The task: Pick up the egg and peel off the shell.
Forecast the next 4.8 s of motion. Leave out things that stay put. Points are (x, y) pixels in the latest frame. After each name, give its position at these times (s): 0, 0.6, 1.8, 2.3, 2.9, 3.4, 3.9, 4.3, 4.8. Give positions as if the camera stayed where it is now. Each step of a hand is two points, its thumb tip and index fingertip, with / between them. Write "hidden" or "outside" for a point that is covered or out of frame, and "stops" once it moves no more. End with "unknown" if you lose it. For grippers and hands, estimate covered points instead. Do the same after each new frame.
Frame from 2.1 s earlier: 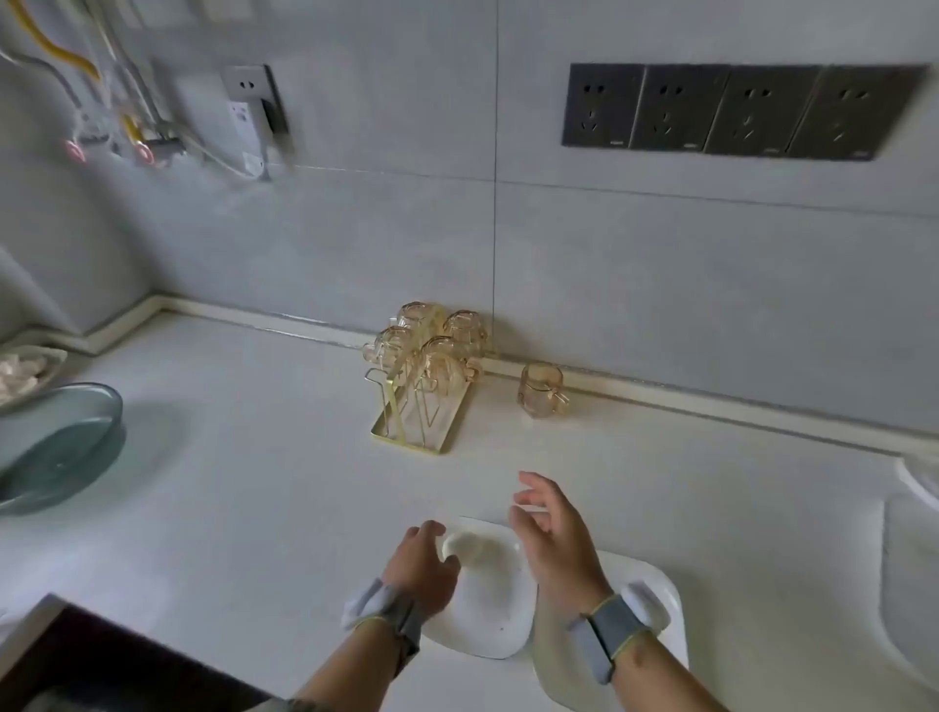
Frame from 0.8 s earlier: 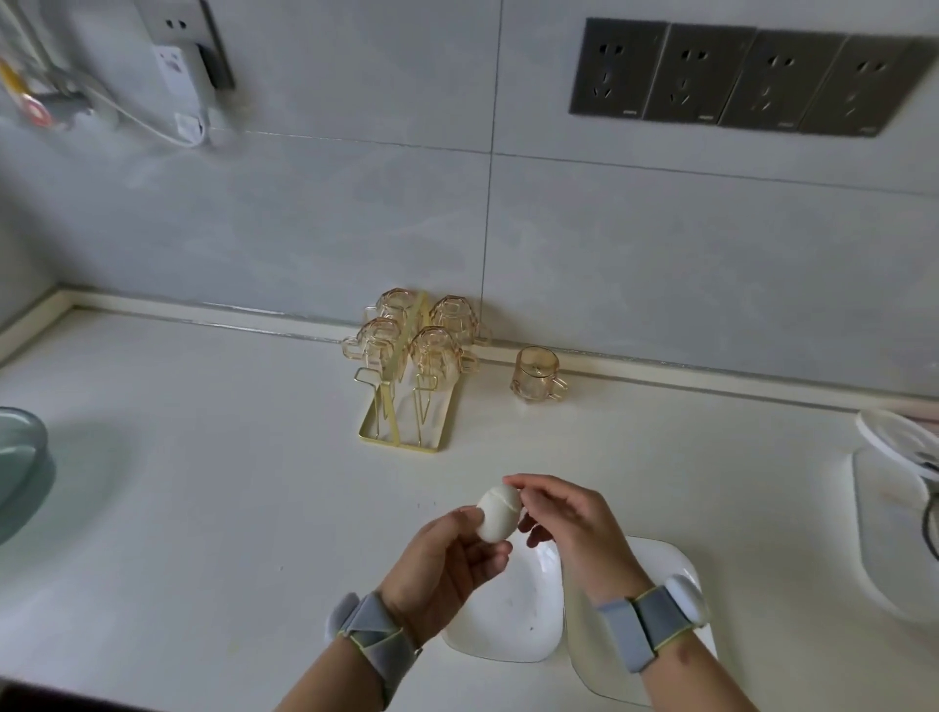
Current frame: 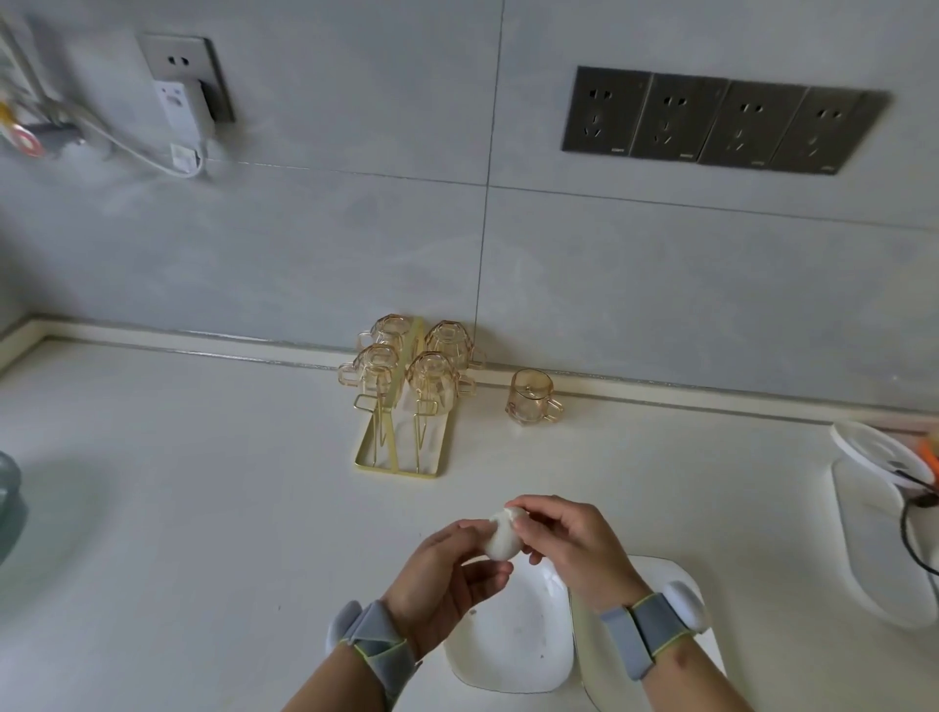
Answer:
white boiled egg: (505, 534) (501, 542) (496, 549) (499, 541) (502, 546) (501, 558) (498, 561) (490, 561) (500, 567)
left hand: (493, 529)/(507, 533) (488, 528)/(513, 547) (480, 532)/(503, 553) (480, 540)/(501, 540) (485, 540)/(504, 541) (490, 550)/(507, 560) (478, 553)/(499, 560) (472, 553)/(495, 553) (499, 565)/(501, 560)
right hand: (517, 521)/(507, 510) (512, 521)/(500, 517) (512, 529)/(500, 527) (517, 526)/(501, 513) (513, 528)/(511, 525) (509, 532)/(503, 533) (519, 529)/(513, 546) (535, 556)/(513, 556) (513, 541)/(500, 545)

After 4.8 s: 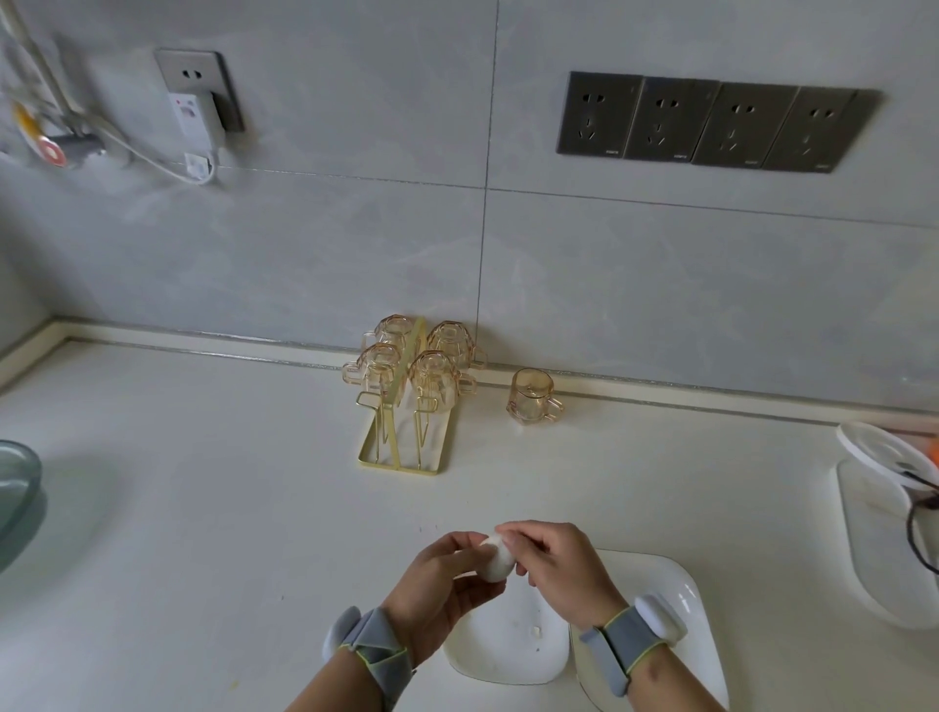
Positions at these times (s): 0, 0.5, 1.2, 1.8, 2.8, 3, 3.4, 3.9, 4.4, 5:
left hand: (493, 556)/(496, 552) (500, 567)/(497, 555) (491, 570)/(508, 565) (477, 548)/(493, 554) (481, 529)/(504, 567) (489, 540)/(510, 565) (476, 531)/(501, 570) (471, 528)/(499, 574) (500, 552)/(508, 564) (481, 555)/(501, 565)
right hand: (507, 533)/(495, 537) (524, 538)/(503, 545) (533, 546)/(514, 553) (529, 551)/(523, 551) (513, 534)/(492, 548) (521, 531)/(504, 549) (529, 528)/(515, 549) (502, 534)/(488, 525) (511, 532)/(505, 556) (536, 526)/(525, 552)

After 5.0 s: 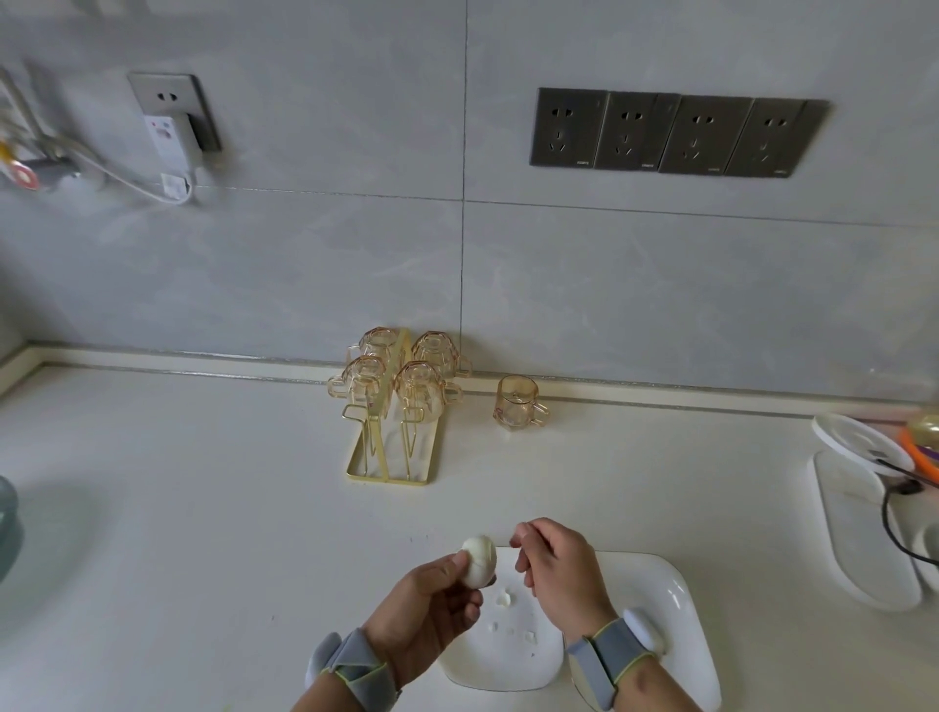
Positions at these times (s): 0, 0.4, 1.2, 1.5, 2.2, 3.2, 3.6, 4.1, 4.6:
right hand: (525, 530)/(515, 556) (496, 538)/(480, 556) (519, 554)/(499, 532) (476, 546)/(468, 552) (501, 538)/(482, 538) (504, 544)/(489, 565) (505, 547)/(483, 546) (496, 548)/(499, 581) (503, 546)/(498, 573)

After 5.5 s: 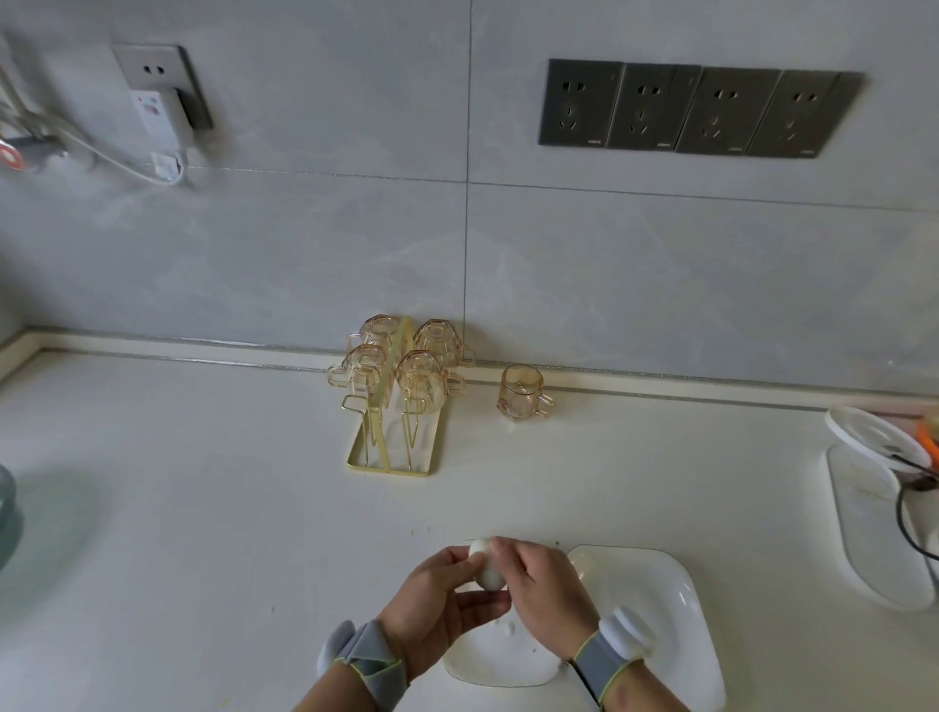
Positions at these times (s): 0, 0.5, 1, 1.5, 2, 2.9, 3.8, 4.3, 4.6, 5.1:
left hand: (486, 560)/(496, 567) (485, 551)/(477, 571) (487, 555)/(480, 576) (488, 557)/(484, 574) (484, 564)/(488, 568) (486, 571)/(483, 559) (470, 545)/(482, 572) (471, 549)/(484, 561) (468, 548)/(488, 570) (474, 556)/(481, 558)
right hand: (495, 539)/(487, 565) (489, 544)/(483, 572) (493, 539)/(499, 586) (502, 540)/(498, 573) (496, 546)/(485, 569) (508, 549)/(489, 559) (477, 567)/(462, 544) (483, 567)/(477, 526) (487, 564)/(479, 535) (486, 572)/(478, 538)

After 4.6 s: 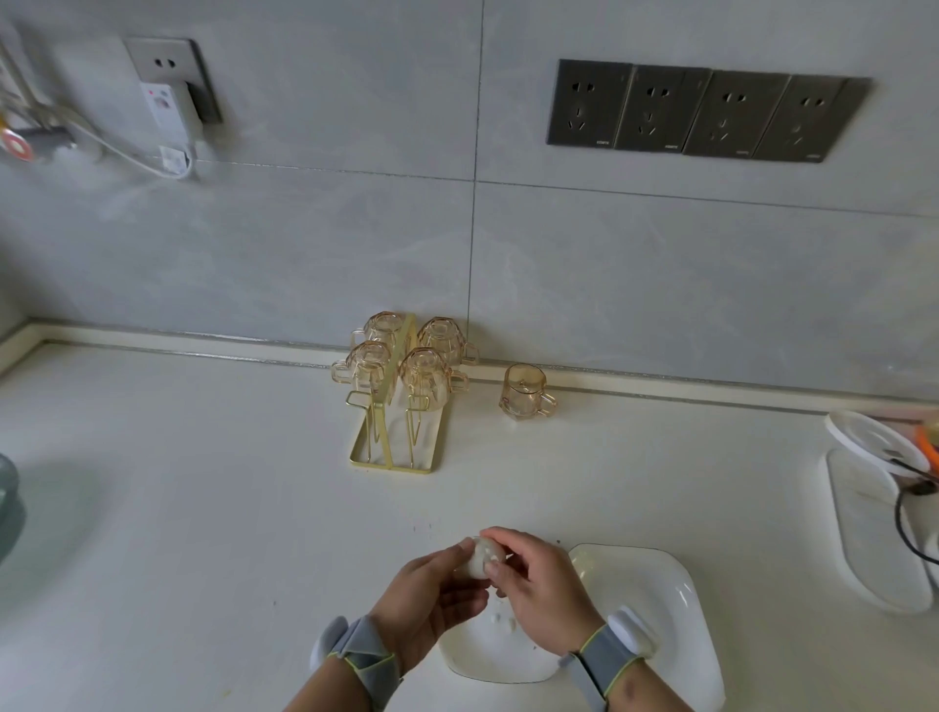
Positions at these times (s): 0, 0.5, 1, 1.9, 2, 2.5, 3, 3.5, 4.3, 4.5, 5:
left hand: (471, 544)/(491, 566) (478, 552)/(484, 554) (470, 539)/(489, 557) (469, 538)/(493, 584) (468, 537)/(496, 583) (480, 569)/(481, 553) (476, 560)/(492, 565) (496, 581)/(493, 568) (488, 576)/(485, 557) stops
right hand: (491, 560)/(483, 532) (489, 569)/(482, 534) (483, 563)/(484, 523) (483, 582)/(475, 547) (479, 581)/(472, 549) (483, 576)/(484, 539) (496, 570)/(496, 559) (506, 547)/(491, 557) (509, 557)/(490, 547) (506, 559)/(489, 549) (513, 549)/(497, 555)

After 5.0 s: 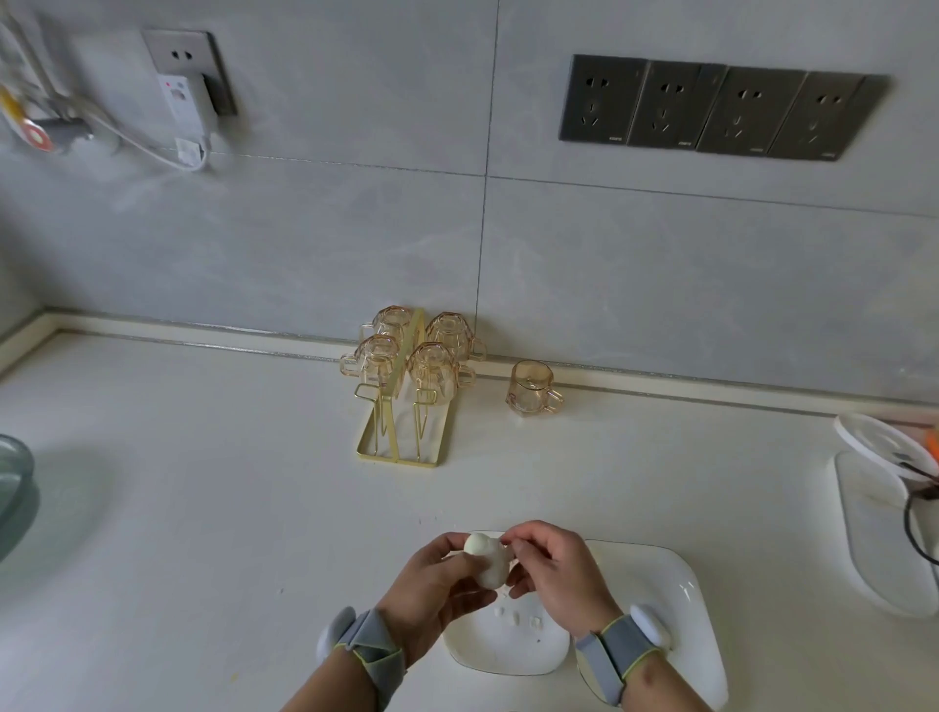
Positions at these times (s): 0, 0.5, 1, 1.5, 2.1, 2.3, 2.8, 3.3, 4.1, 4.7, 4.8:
right hand: (519, 542)/(503, 547) (506, 548)/(511, 553) (526, 539)/(527, 548) (534, 557)/(521, 554) (506, 535)/(497, 567) (503, 539)/(489, 559) (512, 540)/(490, 561) (521, 537)/(504, 555) (536, 540)/(519, 542) (505, 533)/(490, 558) (510, 534)/(496, 560)

